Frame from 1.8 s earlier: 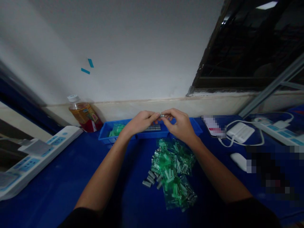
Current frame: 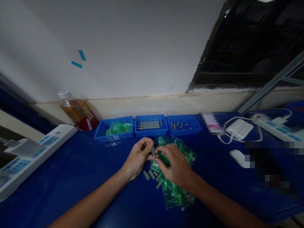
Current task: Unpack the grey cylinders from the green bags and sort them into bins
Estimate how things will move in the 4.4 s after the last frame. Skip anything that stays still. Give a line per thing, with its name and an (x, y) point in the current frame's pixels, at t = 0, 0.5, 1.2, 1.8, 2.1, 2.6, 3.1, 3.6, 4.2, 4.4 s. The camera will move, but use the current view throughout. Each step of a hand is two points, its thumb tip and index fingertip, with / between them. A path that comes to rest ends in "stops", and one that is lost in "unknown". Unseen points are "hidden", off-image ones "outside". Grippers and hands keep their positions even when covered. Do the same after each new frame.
grey cylinder: (154, 152) (164, 149) (161, 148) (160, 148) (158, 148) (157, 148) (161, 125) (161, 125) hidden hidden
left hand: (155, 143)/(152, 145) (163, 150)/(162, 147) (159, 148)/(161, 150) (158, 147)/(160, 152) (156, 145)/(157, 153) (156, 145)/(156, 155) (156, 144)/(161, 150) (158, 146)/(161, 153) stops
right hand: (158, 160)/(156, 154) (165, 150)/(164, 150) (165, 153)/(162, 146) (163, 152)/(161, 149) (162, 154)/(158, 148) (160, 152)/(155, 145) (162, 128)/(161, 125) (164, 127)/(159, 123) (164, 128)/(160, 126) (162, 128)/(161, 125)

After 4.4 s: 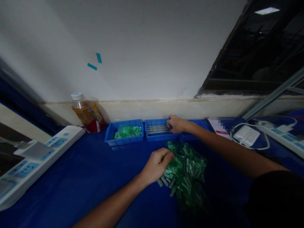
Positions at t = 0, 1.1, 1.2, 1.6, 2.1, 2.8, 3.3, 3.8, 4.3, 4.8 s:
grey cylinder: hidden hidden hidden (161, 184) (164, 171) (173, 165) (176, 157) (176, 154) (177, 156) (177, 158)
left hand: (172, 153)/(175, 160) (173, 156)/(175, 161) (171, 156)/(173, 160) (156, 188)/(160, 183) (164, 172)/(162, 173) (173, 170)/(172, 163) (173, 152)/(170, 161) (174, 157)/(175, 156) (175, 159)/(175, 154) (174, 157)/(171, 163)
right hand: (172, 132)/(169, 129) (172, 129)/(171, 132) (174, 128)/(172, 129) (186, 151)/(183, 152) (179, 172)/(175, 168) (179, 168)/(178, 169) (180, 161)/(179, 159) (182, 158)/(180, 157) (183, 158)/(180, 160) (179, 161)/(179, 161)

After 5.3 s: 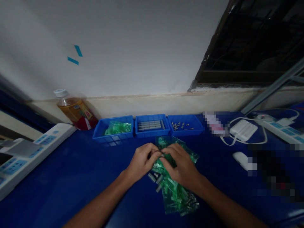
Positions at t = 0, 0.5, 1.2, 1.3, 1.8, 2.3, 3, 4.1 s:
grey cylinder: (161, 153) (147, 128) (140, 127) (140, 127) hidden hidden hidden hidden
grey cylinder: hidden hidden hidden hidden hidden hidden (151, 178) (155, 167)
left hand: (160, 153)/(157, 156) (158, 148)/(160, 151) (159, 147)/(160, 152) (159, 148)/(161, 153) (159, 149)/(160, 155) (159, 151)/(159, 156) (146, 182)/(150, 179) (154, 174)/(155, 165)
right hand: (163, 158)/(162, 154) (150, 129)/(150, 128) (144, 131)/(145, 130) (143, 131)/(144, 130) (143, 132)/(142, 131) (142, 131)/(142, 130) (163, 161)/(165, 166) (160, 169)/(159, 171)

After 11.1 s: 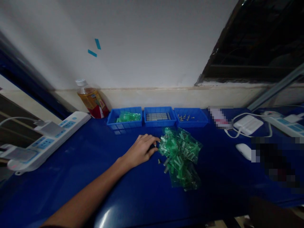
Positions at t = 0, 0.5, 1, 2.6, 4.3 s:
small metal screw: hidden (153, 143) (147, 138) (157, 138) hidden
left hand: (157, 149)/(159, 144) (156, 147)/(158, 142) (152, 139)/(153, 134) (155, 140)/(155, 140) unknown

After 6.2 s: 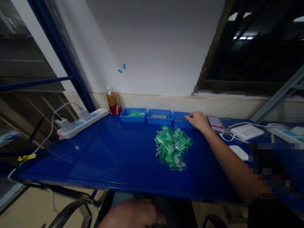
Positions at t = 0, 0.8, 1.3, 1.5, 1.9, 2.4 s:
grey cylinder: hidden (159, 131) (159, 135) (160, 134) (163, 126) (157, 114)
right hand: (185, 116)/(187, 118) (161, 138)/(161, 134) (161, 136)/(161, 138) (159, 139)/(159, 135) (164, 126)/(163, 126) (161, 115)/(159, 116)

